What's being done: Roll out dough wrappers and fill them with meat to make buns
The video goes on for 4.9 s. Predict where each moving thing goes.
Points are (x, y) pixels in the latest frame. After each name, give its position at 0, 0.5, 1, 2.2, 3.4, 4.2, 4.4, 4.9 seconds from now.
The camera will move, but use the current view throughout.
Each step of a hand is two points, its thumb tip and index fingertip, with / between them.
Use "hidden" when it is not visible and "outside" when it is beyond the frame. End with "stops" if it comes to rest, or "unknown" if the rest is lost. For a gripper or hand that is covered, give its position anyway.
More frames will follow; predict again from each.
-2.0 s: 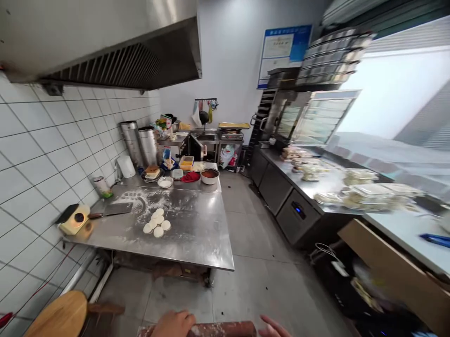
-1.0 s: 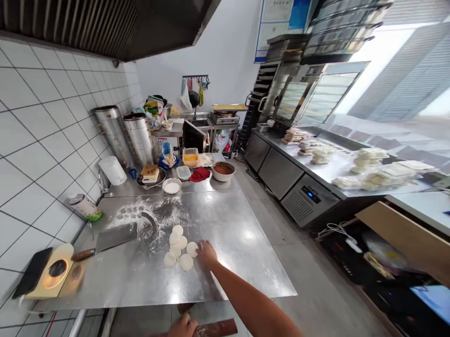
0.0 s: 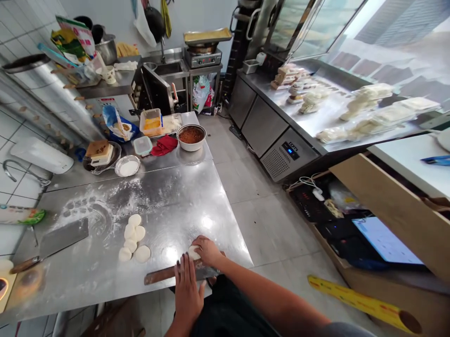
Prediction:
wooden rolling pin: (181, 270) (188, 248) (189, 272) (200, 245) (177, 262) (177, 249) (180, 246) (183, 262)
round dough wrapper: (194, 252) (197, 243) (198, 253) (207, 238) (195, 208) stops
round dough wrapper: (143, 254) (143, 254) (143, 254) (143, 254) (150, 250) (186, 239) (189, 237) (189, 246)
left hand: (200, 274)/(192, 254) (206, 262)/(192, 242) (209, 267)/(199, 246) (218, 258)/(204, 238) (187, 275)/(183, 259) (196, 258)/(184, 239) (197, 256)/(185, 238) (204, 263)/(192, 244)
right hand: (196, 248)/(191, 247) (198, 245)/(195, 243) (201, 241)/(198, 242) (211, 241)/(208, 239) (151, 253)/(148, 250) (187, 242)/(184, 241) (189, 238)/(186, 237) (193, 237)/(190, 238)

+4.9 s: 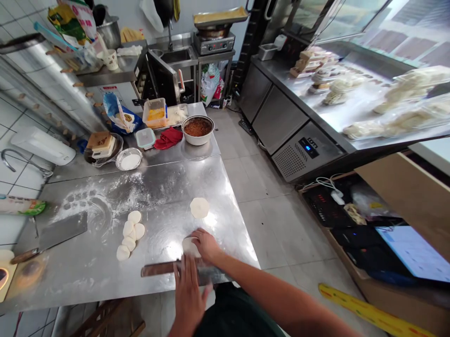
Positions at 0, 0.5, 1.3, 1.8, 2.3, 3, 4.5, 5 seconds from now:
wooden rolling pin: (183, 267) (188, 258) (180, 269) (179, 255) (177, 241) (190, 239) (185, 264) (172, 259)
round dough wrapper: (191, 246) (198, 244) (202, 224) (205, 194) (205, 194) (205, 194) (205, 194) hidden
round dough wrapper: (134, 217) (134, 217) (134, 217) (131, 213) (187, 235) (196, 226) (202, 206) (200, 199)
left hand: (206, 269)/(194, 247) (209, 265)/(198, 244) (197, 282)/(184, 259) unknown
right hand: (196, 239)/(192, 240) (206, 240)/(199, 235) (203, 223)/(202, 215) (130, 216)/(129, 211) (190, 241)/(187, 241) (199, 234)/(196, 234) (201, 207)/(200, 202) (131, 231)/(130, 226)

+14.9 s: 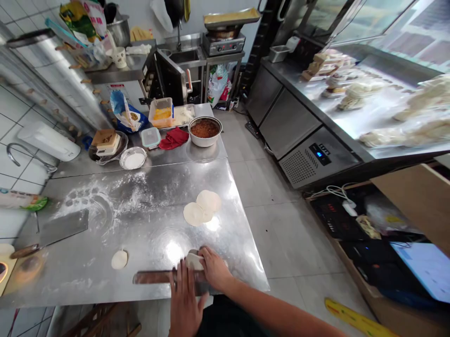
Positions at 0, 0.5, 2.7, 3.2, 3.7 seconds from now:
wooden rolling pin: (179, 276) (186, 256) (174, 274) (181, 256) (184, 264)
round dough wrapper: (195, 261) (198, 242) (195, 202) stops
round dough wrapper: (120, 259) (120, 259) hidden (195, 248) hidden

